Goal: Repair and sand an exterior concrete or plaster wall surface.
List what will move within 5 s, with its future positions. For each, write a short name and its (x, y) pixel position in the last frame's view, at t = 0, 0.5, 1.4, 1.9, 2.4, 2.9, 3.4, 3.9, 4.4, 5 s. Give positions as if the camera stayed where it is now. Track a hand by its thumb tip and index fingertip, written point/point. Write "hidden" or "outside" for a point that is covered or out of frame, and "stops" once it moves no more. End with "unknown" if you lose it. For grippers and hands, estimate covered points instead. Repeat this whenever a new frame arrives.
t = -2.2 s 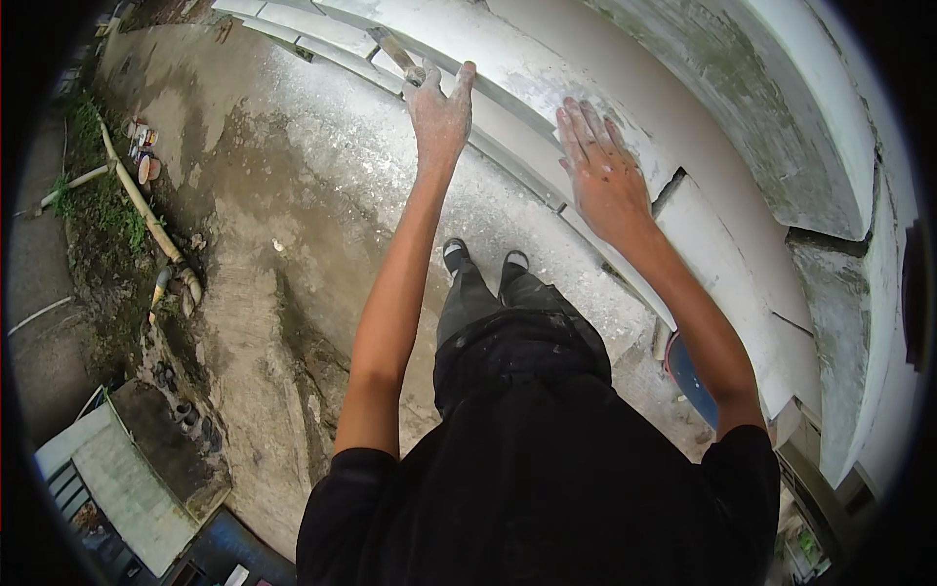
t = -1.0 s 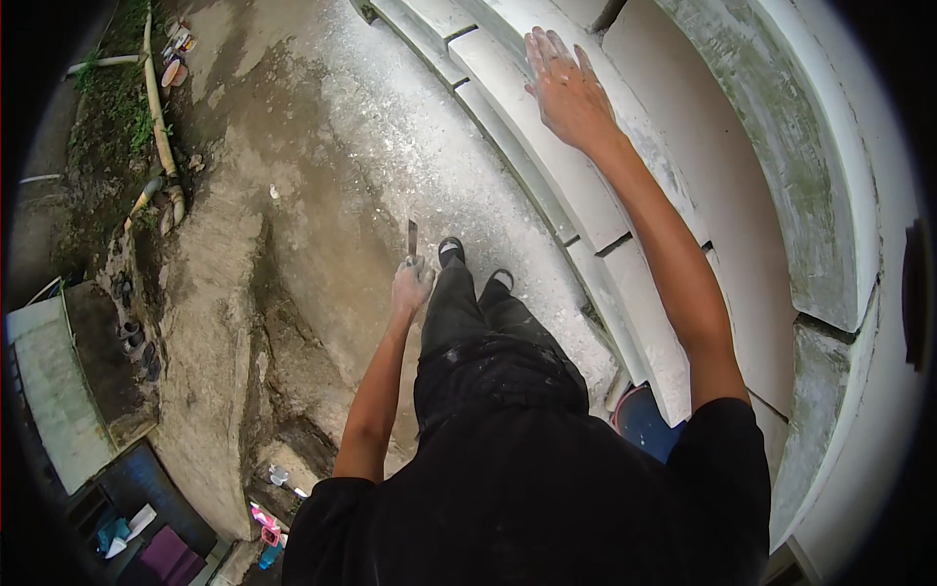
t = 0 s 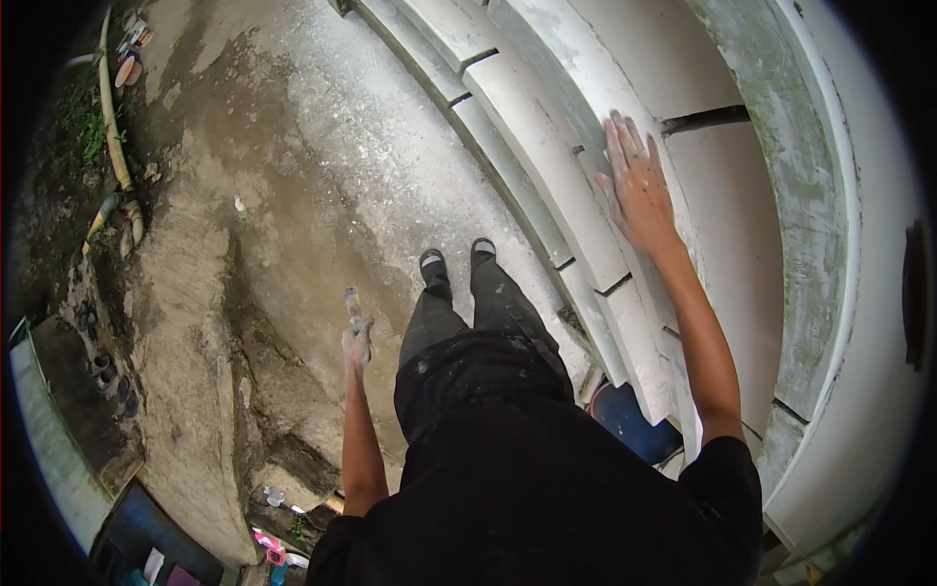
metal putty knife with black handle: (354, 314) (476, 36) outside (445, 2) outside outside (453, 3) (460, 3) (457, 1) (475, 122)
folded white sandpaper: hidden (609, 151) (583, 101) (567, 74) hidden hidden hidden (625, 190) (624, 172) (516, 158)
left hand: (372, 318)/(372, 319) (517, 81)/(484, 56) (529, 23)/(474, 13) (512, 23)/(482, 20) (532, 25)/(476, 11) (535, 21)/(482, 5) (532, 22)/(475, 8) (533, 22)/(476, 7) (533, 23)/(478, 15) (486, 121)/(494, 145)
right hand: (604, 172)/(611, 119) (595, 164)/(598, 110) (593, 147)/(598, 95) (561, 100)/(565, 50) (563, 83)/(569, 38) (581, 115)/(588, 59) (598, 166)/(608, 106) (609, 201)/(623, 150) (610, 176)/(622, 135) (537, 155)/(533, 143)

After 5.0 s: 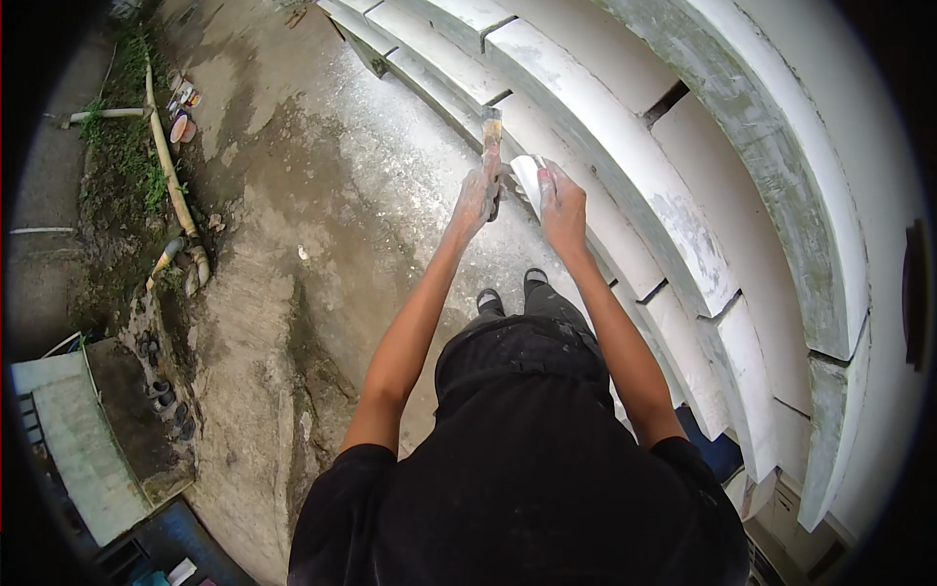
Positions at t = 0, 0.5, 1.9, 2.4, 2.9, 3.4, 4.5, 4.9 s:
metal putty knife with black handle: (492, 155) (476, 218) (582, 188) (620, 181) (639, 157) (639, 150) (639, 145) (650, 157)
folded white sandpaper: (529, 179) (484, 257) (583, 223) (605, 211) (628, 146) (636, 144) (641, 134) (653, 144)
left hand: (499, 151)/(514, 174) (487, 250)/(495, 235) (593, 210)/(601, 202) (609, 214)/(618, 209) (642, 163)/(643, 145) (641, 170)/(645, 155) (647, 159)/(644, 150) (651, 179)/(652, 160)
right hand: (545, 173)/(542, 165) (512, 268)/(510, 234) (631, 255)/(629, 204) (644, 211)/(630, 198) (641, 185)/(646, 154) (647, 177)/(646, 147) (644, 186)/(643, 156) (651, 200)/(651, 181)

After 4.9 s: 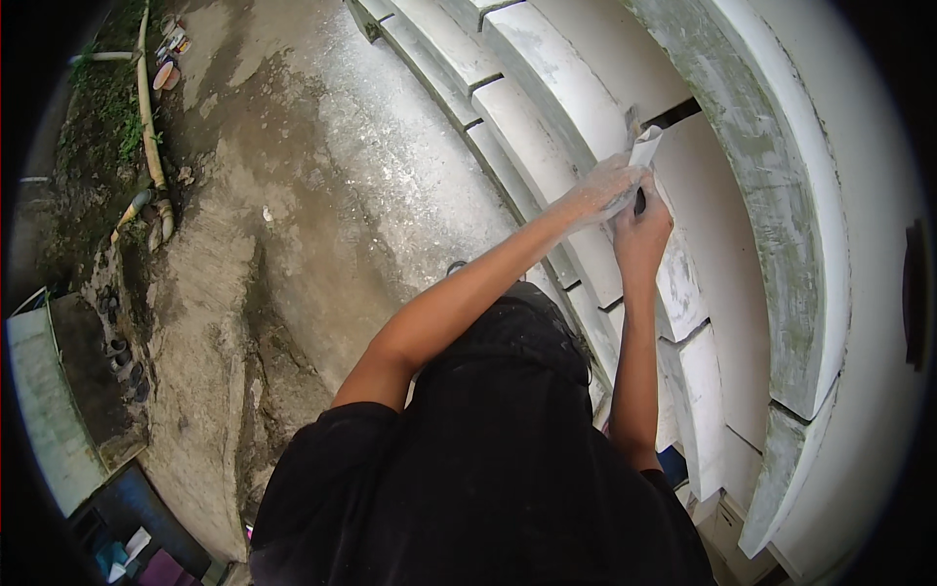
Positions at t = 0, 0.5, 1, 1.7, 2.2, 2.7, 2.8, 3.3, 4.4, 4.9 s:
metal putty knife with black handle: (637, 167) (633, 175) (633, 171) (637, 180) (630, 165) (641, 178) (644, 178) (638, 175) (624, 183) (632, 177)
folded white sandpaper: (643, 154) (610, 161) (610, 157) (615, 173) (609, 158) (622, 168) (625, 169) (622, 167) (600, 158) (614, 162)
left hand: (634, 190)/(639, 170) (619, 183)/(624, 175) (604, 178)/(610, 190) (608, 191)/(625, 190) (608, 203)/(616, 183) (611, 202)/(624, 194) (614, 212)/(630, 199) (607, 204)/(624, 197) (591, 194)/(607, 188) (621, 181)/(624, 154)

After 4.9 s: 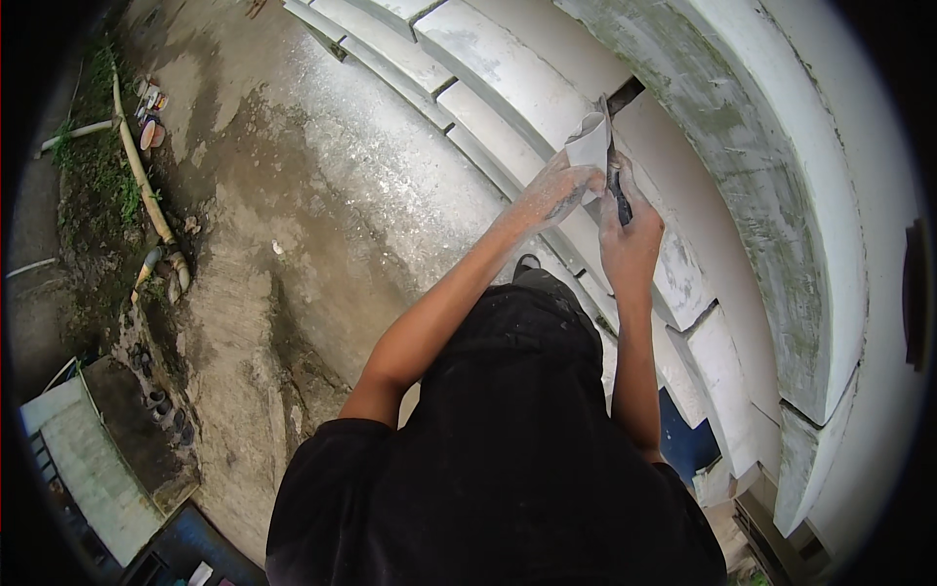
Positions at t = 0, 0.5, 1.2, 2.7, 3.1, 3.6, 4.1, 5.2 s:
metal putty knife with black handle: (612, 163) (618, 168) (621, 172) (614, 146) (611, 143) (621, 165) (609, 126) (635, 165)
folded white sandpaper: (589, 151) (587, 157) (606, 168) (620, 159) (617, 152) (609, 165) (608, 135) (641, 158)
left hand: (598, 171)/(600, 138) (598, 181)/(601, 143) (610, 192)/(625, 173) (612, 189)/(627, 154) (612, 193)/(624, 155) (611, 188)/(616, 186) (604, 175)/(609, 169) (625, 189)/(633, 165)
right hand: (609, 198)/(624, 167) (618, 202)/(630, 170) (618, 203)/(628, 168) (612, 189)/(628, 164) (616, 196)/(629, 163) (611, 192)/(625, 161) (608, 175)/(624, 145) (624, 205)/(643, 167)

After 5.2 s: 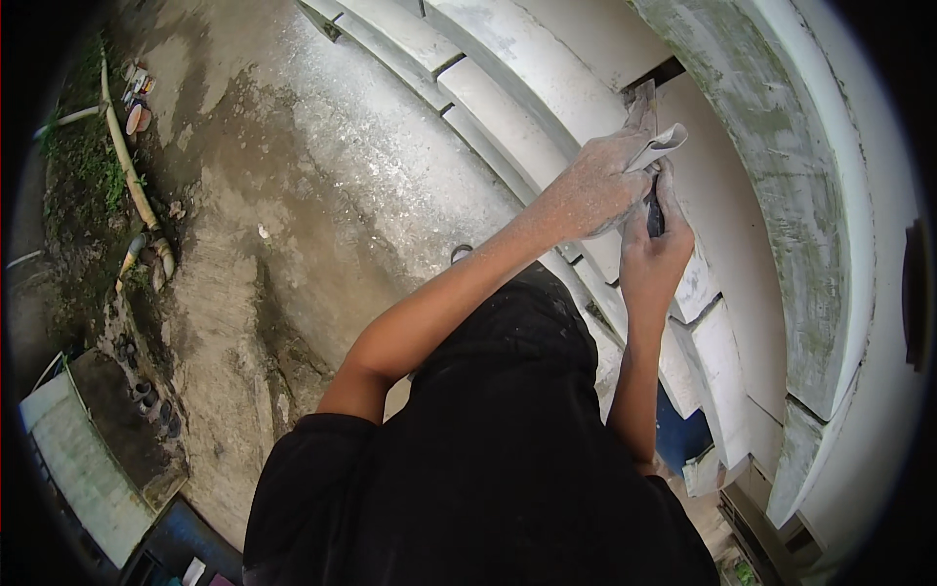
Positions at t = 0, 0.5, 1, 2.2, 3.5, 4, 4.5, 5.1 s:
metal putty knife with black handle: (650, 155) (647, 138) (646, 137) (653, 147) (643, 134) (653, 155) (652, 125) (651, 160)
folded white sandpaper: (657, 148) (649, 130) (657, 147) (665, 172) (655, 150) (657, 176) (661, 140) (647, 165)
left hand: (641, 179)/(647, 155) (636, 175)/(632, 171) (638, 177)/(642, 163) (653, 196)/(660, 172) (637, 185)/(648, 150) (637, 193)/(650, 162) (637, 180)/(647, 166) (636, 195)/(645, 163)
right hand: (638, 195)/(658, 157) (635, 190)/(653, 159) (639, 179)/(660, 149) (652, 203)/(655, 179) (638, 186)/(649, 159) (644, 204)/(658, 172) (646, 179)/(662, 154) (644, 202)/(659, 164)

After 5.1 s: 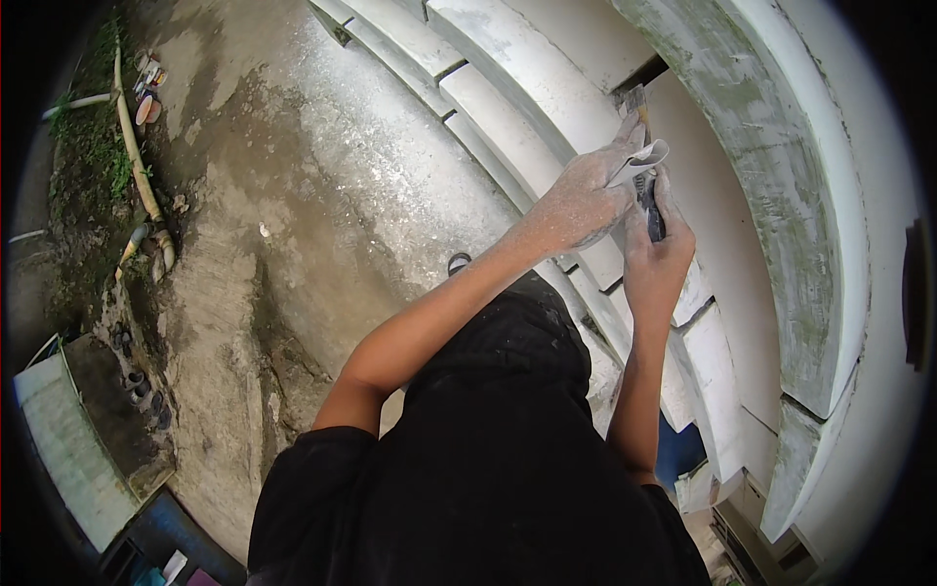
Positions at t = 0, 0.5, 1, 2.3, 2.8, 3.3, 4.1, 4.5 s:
metal putty knife with black handle: (644, 158) (639, 120) (642, 131) (638, 157) (620, 127) (630, 142) (615, 108) (633, 126)
folded white sandpaper: (640, 163) (644, 129) (641, 143) (640, 173) (621, 130) (632, 157) (627, 124) (640, 138)
left hand: (628, 191)/(639, 162) (630, 164)/(642, 142) (622, 175)/(637, 152) (624, 180)/(637, 158) (605, 159)/(617, 146) (618, 175)/(628, 156) (604, 146)/(618, 129) (615, 169)/(630, 155)
right hand: (636, 198)/(652, 163) (632, 174)/(651, 141) (634, 181)/(653, 148) (630, 208)/(641, 179) (613, 174)/(633, 138) (623, 185)/(638, 161) (611, 154)/(620, 130) (627, 187)/(639, 157)

